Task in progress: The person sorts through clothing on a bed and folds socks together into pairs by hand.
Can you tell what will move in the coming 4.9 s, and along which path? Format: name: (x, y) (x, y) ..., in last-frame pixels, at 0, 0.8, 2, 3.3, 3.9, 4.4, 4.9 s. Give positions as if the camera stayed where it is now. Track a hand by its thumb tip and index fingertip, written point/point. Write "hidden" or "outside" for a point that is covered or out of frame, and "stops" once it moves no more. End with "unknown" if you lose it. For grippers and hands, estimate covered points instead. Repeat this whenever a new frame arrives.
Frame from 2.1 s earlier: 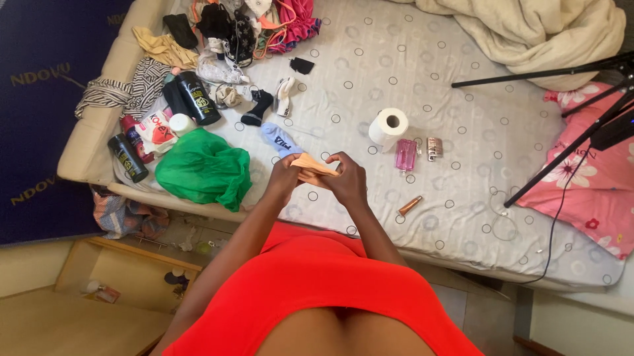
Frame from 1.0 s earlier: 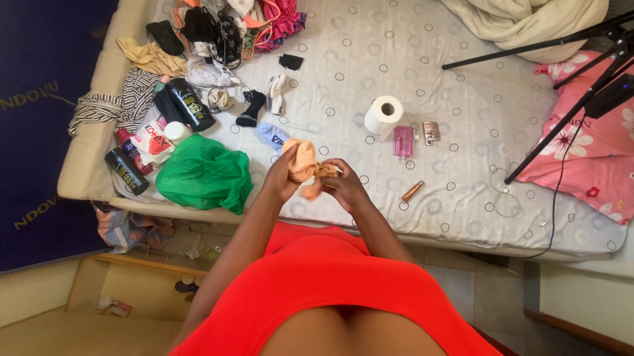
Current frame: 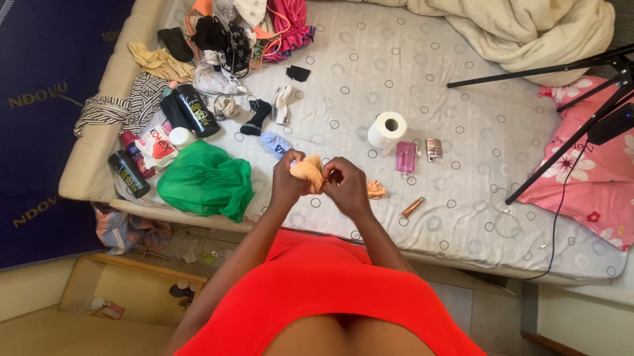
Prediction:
peach ankle sock: (308, 172) (328, 160) (330, 168) (341, 163) (297, 159) (312, 169) (305, 155)
left hand: (312, 176)/(303, 165) (275, 153)/(279, 153) (278, 156)/(292, 152) (292, 148)/(290, 144) (296, 138)/(297, 135) (290, 135)/(291, 132) (263, 119)/(262, 116)
right hand: (319, 183)/(324, 173) (393, 144)/(382, 142) (391, 150)/(384, 148) (390, 149)/(389, 152) (355, 165)/(353, 158) (321, 179)/(321, 173) (352, 155)/(347, 151)

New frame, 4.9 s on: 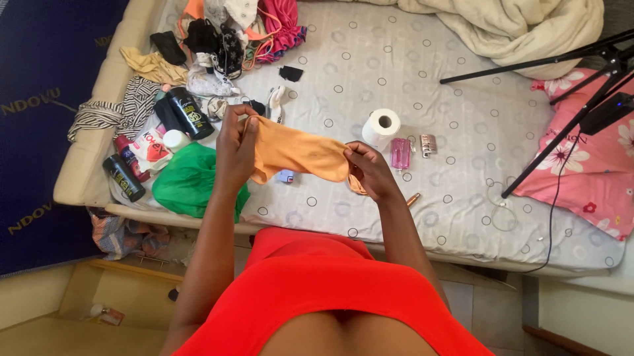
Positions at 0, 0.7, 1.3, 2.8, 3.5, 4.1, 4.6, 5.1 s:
peach ankle sock: (300, 154) (311, 165) (306, 199) (328, 201) stops
peach ankle sock: (356, 185) (356, 185) (356, 185) (336, 171) (342, 147) (340, 146) (354, 154) (329, 160)
left hand: (256, 119)/(255, 117) (277, 144)/(274, 129) (276, 173)/(278, 172) (329, 162)/(336, 163) (296, 112)/(309, 111) (323, 124)/(335, 124) (331, 131)/(338, 133) (341, 132)/(342, 132)
right hand: (347, 153)/(342, 149) (360, 147)/(343, 153) (339, 185)/(337, 182) (343, 189)/(344, 182) (377, 173)/(384, 171) (361, 131)/(355, 132) (377, 127)/(365, 123) (344, 146)/(351, 129)

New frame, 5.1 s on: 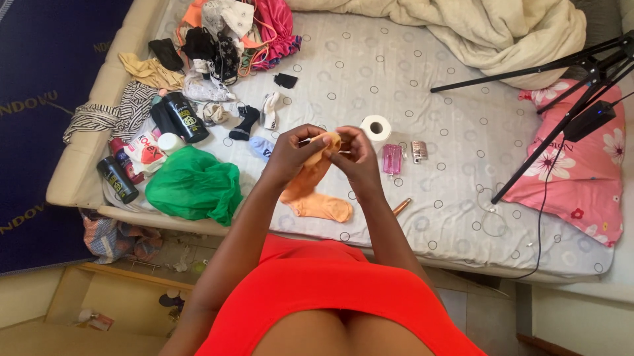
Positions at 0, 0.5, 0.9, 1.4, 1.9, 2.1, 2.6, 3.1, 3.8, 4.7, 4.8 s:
peach ankle sock: (313, 166) (326, 165) (351, 153) (348, 171) (325, 200) (321, 209) (318, 208) (319, 205) (322, 208) (318, 201) (317, 201)
left hand: (325, 138)/(326, 138) (323, 141)/(326, 123) (332, 183)/(333, 172) (307, 179)/(306, 162) (297, 209)/(296, 193) (293, 207)/(290, 201) (296, 193)/(292, 194) (301, 189)/(298, 188) (317, 210)/(314, 191) (316, 201)/(317, 198) (316, 202)/(318, 200)
right hand: (328, 152)/(335, 136) (338, 141)/(341, 138) (386, 128)/(384, 123) (393, 165)/(400, 152) (357, 214)/(357, 200) (352, 217)/(354, 212) (342, 203)/(344, 208) (342, 202)/(344, 207) (334, 204)/(348, 199) (323, 207)/(327, 202) (325, 208)/(330, 205)

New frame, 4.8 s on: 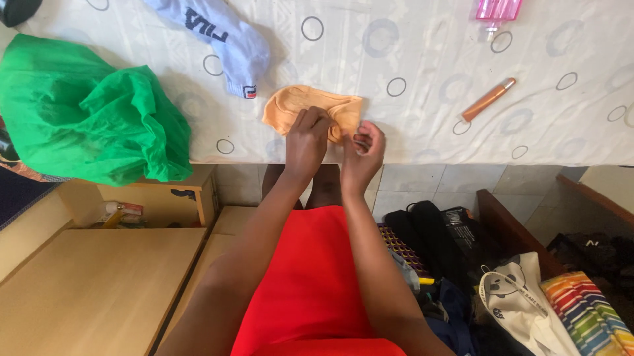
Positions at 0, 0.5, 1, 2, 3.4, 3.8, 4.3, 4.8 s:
peach ankle sock: (319, 100) (310, 99) (299, 103) (286, 112) hidden hidden hidden hidden
peach ankle sock: (327, 109) (314, 103) (300, 104) (279, 112) hidden hidden hidden hidden
left hand: (325, 125)/(329, 121) (328, 109)/(319, 117) (311, 119)/(307, 116) (272, 131)/(272, 126) unknown
right hand: (345, 133)/(357, 124) (318, 135)/(328, 117) (309, 129)/(315, 125) (280, 129)/(283, 115) unknown

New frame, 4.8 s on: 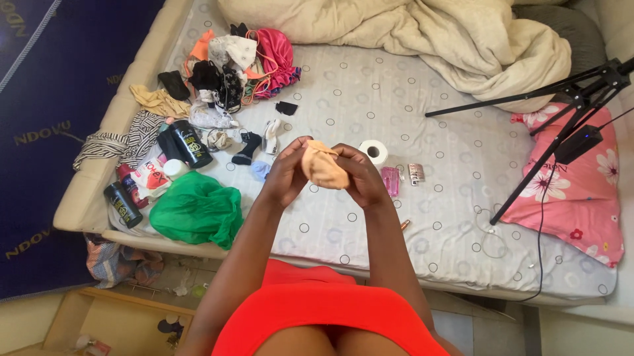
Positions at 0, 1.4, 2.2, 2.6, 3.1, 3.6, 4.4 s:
peach ankle sock: (324, 166) (237, 194) hidden hidden hidden hidden hidden
peach ankle sock: (324, 166) (237, 194) hidden hidden hidden hidden hidden
green bag: (196, 210) (170, 225) (144, 208) (142, 203) (152, 201) (188, 203) (188, 203)
light blue FILA sock: (261, 170) (261, 170) (261, 170) (261, 170) (175, 144) (153, 142) (270, 147)
light blue FILA sock: hidden hidden hidden hidden (231, 170) (231, 193) (293, 175)
left hand: (302, 143)/(311, 140) (206, 245)/(188, 243) (127, 207)/(125, 210) (127, 201)/(124, 204) (200, 219)/(203, 210) (251, 193)/(252, 189) (314, 189)/(312, 185)
right hand: (339, 152)/(330, 153) (239, 192)/(233, 188) (151, 226)/(156, 223) (207, 201)/(208, 204) (255, 192)/(258, 191) (260, 194)/(260, 190) (316, 186)/(311, 184)

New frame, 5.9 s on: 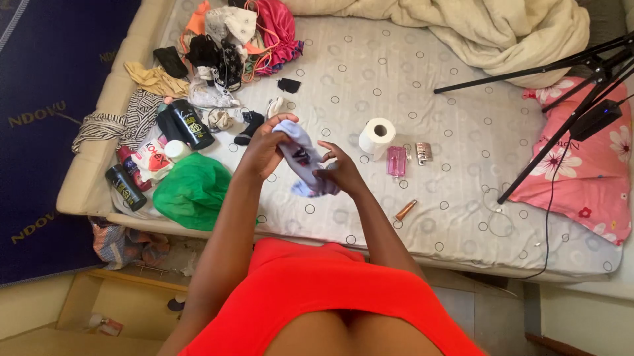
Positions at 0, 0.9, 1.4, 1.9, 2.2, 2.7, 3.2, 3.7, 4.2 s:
light blue FILA sock: (301, 155) (301, 136) (317, 156) (336, 159) (335, 153) (334, 165) (313, 200) (315, 180) (320, 178)
light blue FILA sock: (307, 187) (354, 188) stops
left hand: (288, 133)/(293, 118) (239, 97)/(244, 110) (278, 114)/(274, 125) (313, 161)/(308, 148) (297, 131)/(303, 138) (303, 149)/(305, 151) (291, 192)/(287, 192) (299, 184)/(295, 182) (316, 202)/(311, 186)
right hand: (320, 173)/(323, 146) (350, 159)/(356, 150) (345, 160)/(341, 157) (383, 133)/(377, 134) (382, 137)/(376, 144) (389, 151)/(380, 159) (340, 200)/(341, 202) (335, 181)/(337, 180) (321, 191)/(330, 180)

